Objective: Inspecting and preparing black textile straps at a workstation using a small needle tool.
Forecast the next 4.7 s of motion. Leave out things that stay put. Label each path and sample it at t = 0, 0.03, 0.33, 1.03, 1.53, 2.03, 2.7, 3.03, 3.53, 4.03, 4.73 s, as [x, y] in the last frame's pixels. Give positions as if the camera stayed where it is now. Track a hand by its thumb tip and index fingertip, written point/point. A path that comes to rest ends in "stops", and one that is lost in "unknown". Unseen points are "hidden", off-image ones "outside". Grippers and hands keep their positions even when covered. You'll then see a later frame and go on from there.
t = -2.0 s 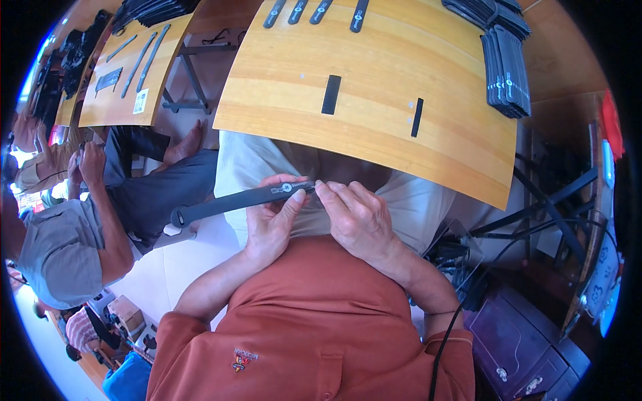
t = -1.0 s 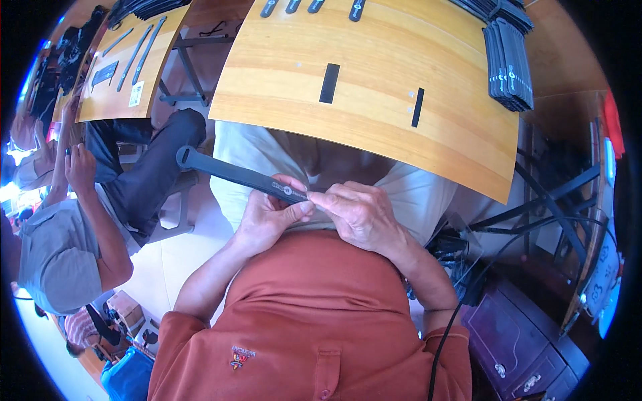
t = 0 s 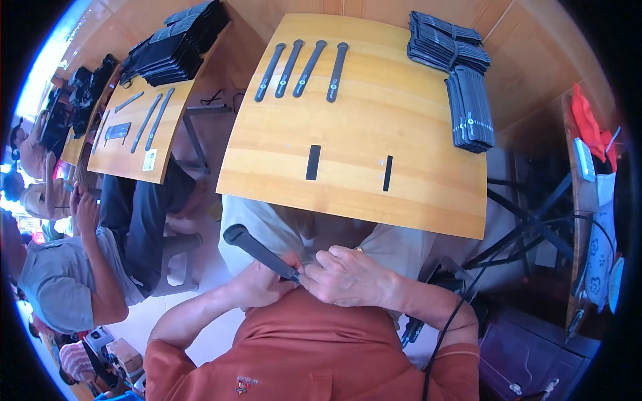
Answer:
thin stack of black straps: [263, 255] [263, 254] [262, 250] [254, 241] [287, 222] [302, 218] [254, 230] [250, 227] [252, 228] [252, 226] [246, 234]
black strap with white logo: hidden hidden hidden hidden hidden hidden [436, 50] [411, 55] [366, 77] [363, 70] [360, 69]
left hand: [292, 284]/[299, 270] [292, 283]/[299, 270] [293, 282]/[299, 271] [304, 280]/[305, 269] [306, 281]/[315, 279] [296, 272]/[304, 272] [255, 272]/[262, 282] [255, 266]/[262, 278] [260, 265]/[266, 276] [250, 263]/[270, 272] [273, 264]/[287, 256]
right hand: [318, 280]/[312, 272] [318, 280]/[312, 272] [316, 278]/[314, 270] [311, 273]/[314, 270] [302, 268]/[306, 259] [305, 267]/[302, 263] [480, 53]/[484, 52] [444, 64]/[443, 59] [367, 112]/[372, 105] [360, 103]/[368, 98] [365, 103]/[371, 93]

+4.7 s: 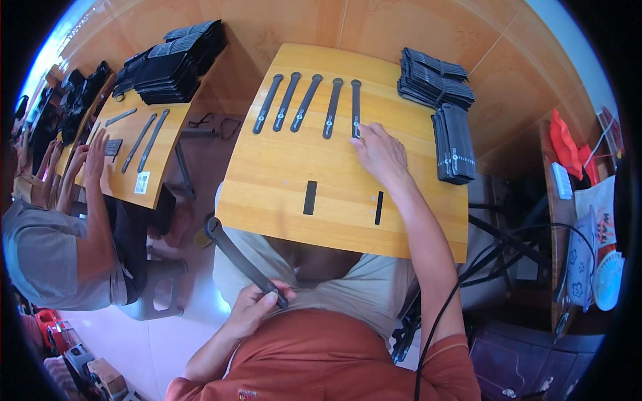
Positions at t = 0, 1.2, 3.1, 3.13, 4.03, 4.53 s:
thin stack of black straps: [245, 266] [238, 277] [244, 309] [244, 309] [241, 290] [242, 295]
left hand: [272, 294]/[284, 286] [286, 287]/[280, 273] [292, 291]/[283, 285] [292, 291]/[283, 285] [290, 288]/[283, 282] [292, 286]/[286, 277]
right hand: [357, 140]/[363, 130] [307, 291]/[303, 283] [311, 295]/[305, 281] [310, 295]/[305, 281] [310, 285]/[304, 280] [314, 285]/[305, 274]

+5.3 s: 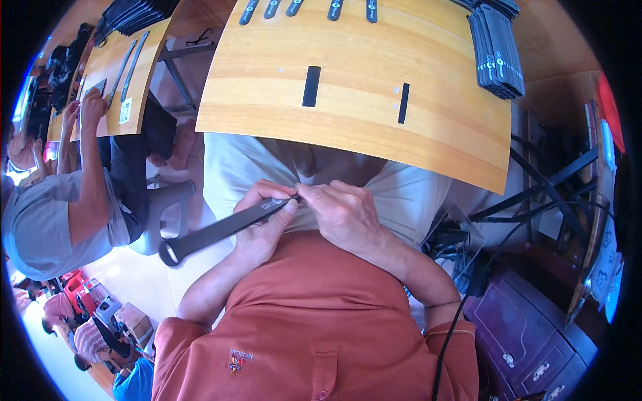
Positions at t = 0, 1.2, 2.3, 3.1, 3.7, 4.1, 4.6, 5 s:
thin stack of black straps: [230, 226] [240, 169] [250, 182] [285, 181] [232, 179] [231, 175] [237, 167] [238, 160]
black strap with white logo: hidden hidden hidden [395, 97] outside [412, 13] [405, 1] outside
left hand: [294, 206]/[285, 197] [286, 224]/[292, 200] [295, 238]/[305, 235] [256, 226]/[263, 235] [240, 224]/[248, 229] [249, 221]/[257, 222] [251, 209]/[264, 209] [233, 196]/[270, 204]
right hand: [317, 200]/[304, 185] [314, 217]/[302, 207] [284, 234]/[291, 221] [453, 71]/[448, 63] [491, 3]/outside [420, 41]/[419, 34] [404, 35]/[406, 33] [399, 29]/[403, 26]

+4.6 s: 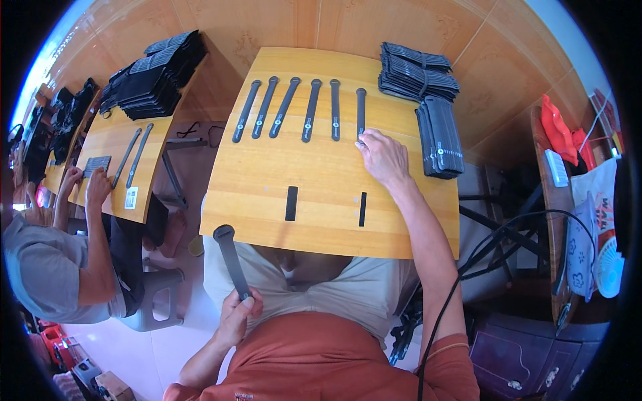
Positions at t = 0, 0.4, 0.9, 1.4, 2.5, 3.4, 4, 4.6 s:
thin stack of black straps: [235, 266] [237, 261] [242, 255] [226, 250] [229, 265] [223, 281] [225, 286] [236, 311]
black strap with white logo: [361, 114] [356, 110] [357, 110] [351, 133] stops
left hand: [248, 299]/[258, 299] [234, 289]/[263, 295] [242, 288]/[268, 289] [256, 282]/[270, 266] [266, 272]/[271, 263] [272, 282]/[271, 276] [275, 281]/[272, 275] [284, 288]/[279, 284]
right hand: [361, 145]/[364, 141] [358, 139]/[361, 134] [358, 144]/[366, 130] [345, 214]/[342, 199] [302, 284]/[297, 274] [308, 281]/[300, 269] [305, 289]/[297, 276] [307, 289]/[299, 275]

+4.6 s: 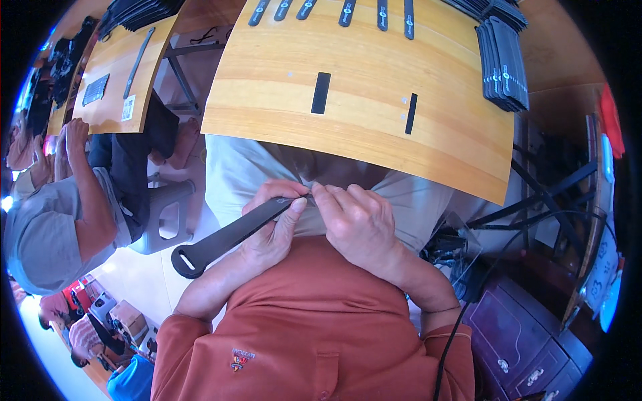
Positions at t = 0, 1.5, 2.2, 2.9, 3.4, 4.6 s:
thin stack of black straps: [239, 231] [258, 240] [242, 196] [259, 178] stops
left hand: [302, 203]/[296, 197] [315, 204]/[308, 197] [300, 206]/[301, 203] [310, 225]/[310, 206] [305, 226]/[309, 210] [307, 235]/[308, 238]
right hand: [331, 206]/[323, 186] [338, 215]/[326, 195] [318, 210]/[312, 197] [329, 220]/[320, 216] [318, 234]/[309, 214] [298, 252]/[300, 240]

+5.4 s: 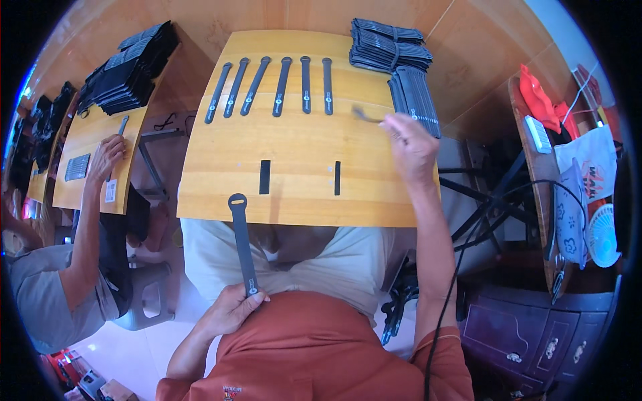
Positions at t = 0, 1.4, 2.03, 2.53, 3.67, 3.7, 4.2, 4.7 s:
thin stack of black straps: [244, 249] [259, 230] [219, 257] [217, 268] [215, 272] [215, 272] [214, 274] [216, 290]
left hand: [261, 296]/[264, 302] [291, 286]/[295, 278] [267, 270]/[265, 262] [269, 277]/[267, 262] [269, 279]/[266, 268] [269, 279]/[266, 268] [271, 274]/[268, 264] [274, 274]/[269, 268]
right hand: [386, 125]/[390, 119] [278, 262]/[270, 242] [292, 269]/[280, 254] [288, 273]/[277, 262] [295, 277]/[280, 268] stops

